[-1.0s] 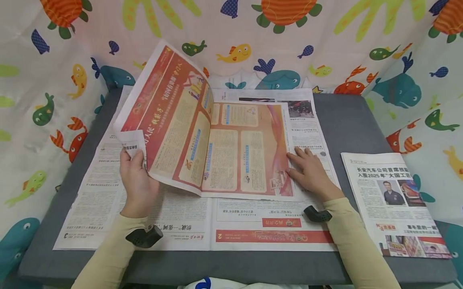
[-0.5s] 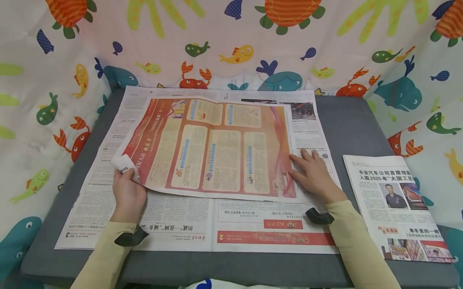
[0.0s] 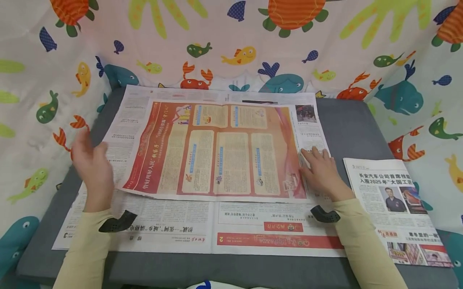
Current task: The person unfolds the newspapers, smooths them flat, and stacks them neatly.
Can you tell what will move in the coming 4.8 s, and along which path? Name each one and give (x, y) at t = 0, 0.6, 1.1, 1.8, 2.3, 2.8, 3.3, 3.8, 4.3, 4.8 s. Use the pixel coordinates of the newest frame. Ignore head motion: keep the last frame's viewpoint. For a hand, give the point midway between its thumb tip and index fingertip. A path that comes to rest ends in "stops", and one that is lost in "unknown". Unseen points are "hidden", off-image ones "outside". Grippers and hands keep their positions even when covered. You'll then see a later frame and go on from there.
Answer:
newspaper with red and orange page: (218, 149) (218, 146) (218, 147) (228, 171) (239, 167) (240, 159) stops
right hand: (299, 158) (256, 179) (256, 179) (261, 149) (261, 140) (277, 154) (297, 160) (298, 160) (299, 158) (302, 158)

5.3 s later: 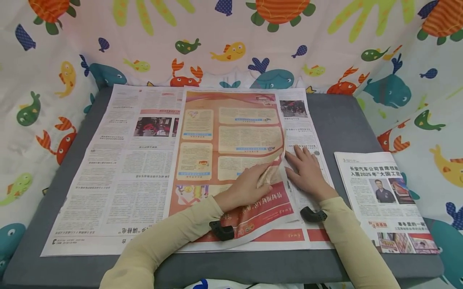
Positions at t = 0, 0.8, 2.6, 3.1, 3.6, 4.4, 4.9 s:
newspaper with red and orange page: (234, 157) (227, 159) (214, 157) stops
left hand: (273, 172) (197, 136) unknown
right hand: (287, 160) (295, 160) (320, 160) (290, 150) (275, 156) (276, 155) (293, 155)

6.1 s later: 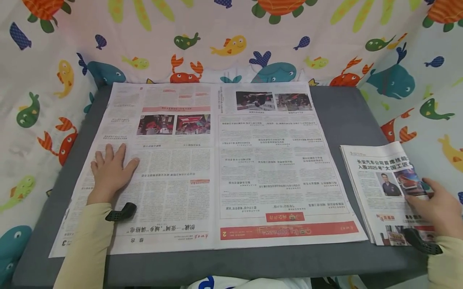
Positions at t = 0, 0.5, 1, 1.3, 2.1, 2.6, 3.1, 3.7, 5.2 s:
newspaper with portrait and cityscape photos: (391, 191) (391, 192) (380, 160) (370, 132) (235, 146) (241, 148) (240, 148) (240, 148) (244, 149)

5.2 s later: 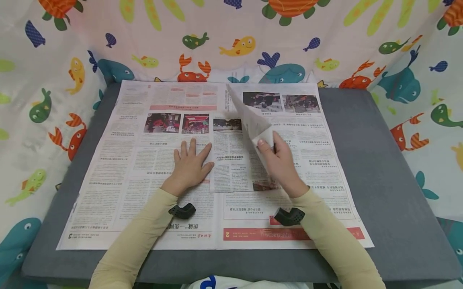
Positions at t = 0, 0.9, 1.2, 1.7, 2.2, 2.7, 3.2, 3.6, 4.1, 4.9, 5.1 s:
newspaper with portrait and cityscape photos: (250, 151) (270, 150) (271, 150) (268, 151) (268, 150) (264, 155) (260, 158) (255, 155) (254, 154) (258, 156) (258, 156)
right hand: (260, 136) (323, 148) (347, 149) (309, 145) (286, 165) (285, 159) (267, 140) (263, 138) (262, 139) unknown

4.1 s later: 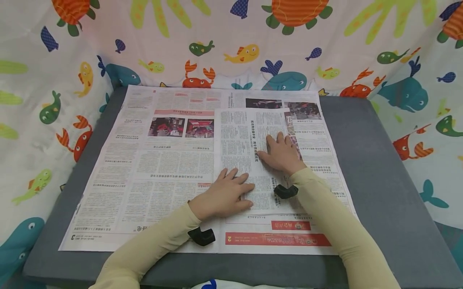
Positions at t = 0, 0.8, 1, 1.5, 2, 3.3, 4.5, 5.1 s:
newspaper with portrait and cityscape photos: (257, 159) (260, 160) (260, 160) (261, 160) (262, 160) hidden (287, 161) (289, 160)
left hand: (254, 192) (213, 170) unknown

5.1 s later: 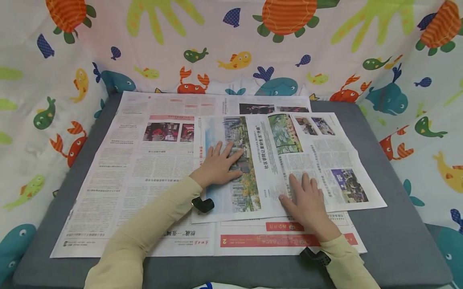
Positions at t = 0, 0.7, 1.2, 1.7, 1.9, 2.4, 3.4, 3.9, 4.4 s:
newspaper with portrait and cityscape photos: (282, 162) (276, 165) (257, 167) (258, 162) stops
left hand: (244, 161) (241, 170) (250, 201) (258, 206) (261, 209) (261, 213) (266, 207) (318, 208) (319, 212)
right hand: (288, 185) (288, 181) (278, 162) unknown

